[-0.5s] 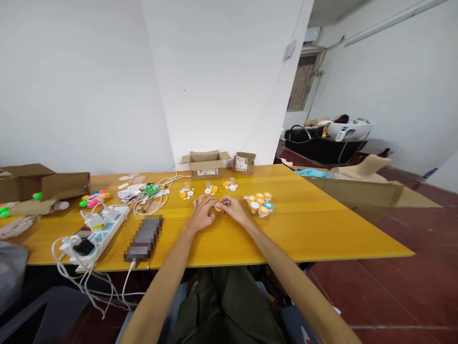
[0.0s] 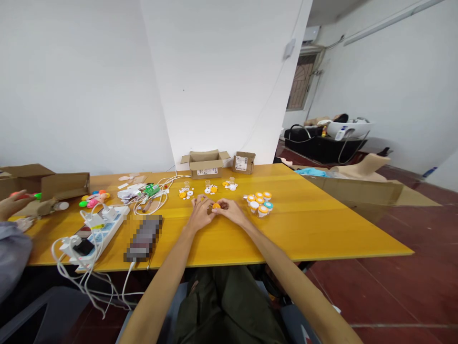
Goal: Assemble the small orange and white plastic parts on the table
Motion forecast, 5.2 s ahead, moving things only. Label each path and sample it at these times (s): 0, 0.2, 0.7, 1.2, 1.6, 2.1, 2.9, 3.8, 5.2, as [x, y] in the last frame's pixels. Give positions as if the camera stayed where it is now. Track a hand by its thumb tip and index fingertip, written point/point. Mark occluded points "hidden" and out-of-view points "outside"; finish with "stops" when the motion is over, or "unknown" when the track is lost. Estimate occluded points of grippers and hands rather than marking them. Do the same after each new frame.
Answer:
right hand: [210, 211]/[214, 208] [210, 210]/[212, 209] [210, 210]/[211, 209] [213, 206]/[213, 207] [217, 204]/[216, 202] [220, 207]/[219, 207] [215, 204]/[217, 204] stops

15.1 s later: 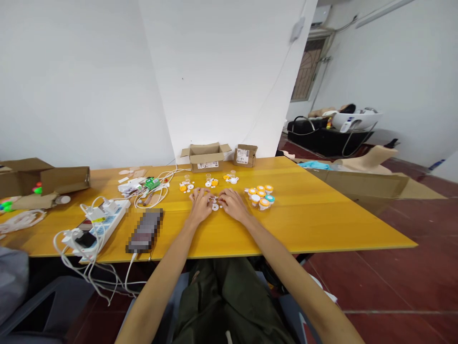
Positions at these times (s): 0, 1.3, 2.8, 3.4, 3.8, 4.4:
orange plastic cap: hidden [219, 198] hidden hidden hidden [182, 199]
small clear plastic cup: hidden [207, 198] hidden hidden hidden [178, 202]
left hand: [210, 202]/[216, 200] [200, 194]/[204, 192] [215, 199]/[218, 199] [195, 201]/[199, 201] [192, 201]/[194, 202] [205, 202]/[207, 203]
right hand: [218, 200]/[216, 204] [222, 195]/[217, 198] [224, 188]/[222, 195] [221, 192]/[221, 197] [219, 195]/[217, 198] [219, 195]/[217, 198]

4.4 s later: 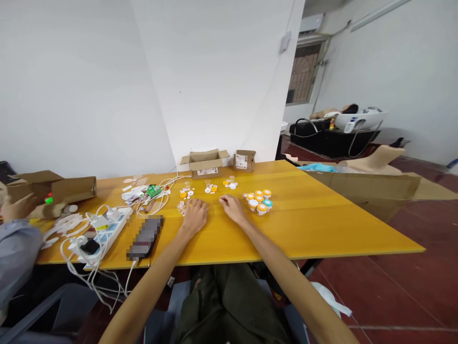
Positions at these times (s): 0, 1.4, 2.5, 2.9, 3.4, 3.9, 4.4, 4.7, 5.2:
left hand: [205, 208]/[208, 209] [192, 210]/[200, 212] [217, 211]/[222, 204] [222, 209]/[221, 203] [219, 204]/[217, 199] [212, 196]/[214, 199] [211, 195]/[211, 204] [211, 195]/[208, 206] [211, 195]/[207, 207]
right hand: [219, 201]/[217, 204] [240, 201]/[235, 197] [226, 203]/[222, 204] [216, 200]/[216, 203] [214, 200]/[216, 202] [210, 206]/[215, 202] [209, 205]/[213, 204] stops

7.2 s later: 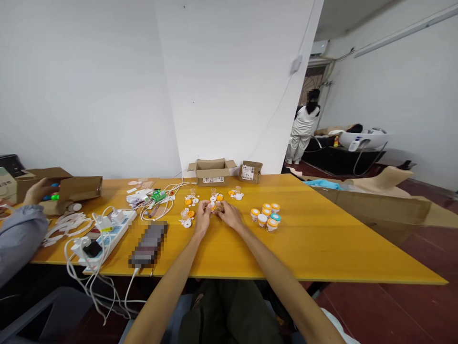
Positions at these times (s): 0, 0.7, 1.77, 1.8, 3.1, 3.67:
orange plastic cap: [218, 206] [220, 210] [220, 213] [220, 214] [214, 223] [214, 226]
left hand: [211, 203]/[210, 204] [223, 211]/[219, 209] [219, 215]/[220, 216] [219, 215]/[220, 216] [212, 210]/[214, 207] [219, 211]/[218, 206]
right hand: [215, 213]/[216, 207] [219, 215]/[215, 208] [221, 219]/[214, 211] [221, 220]/[214, 212] [209, 231]/[211, 228] [218, 210]/[217, 214]

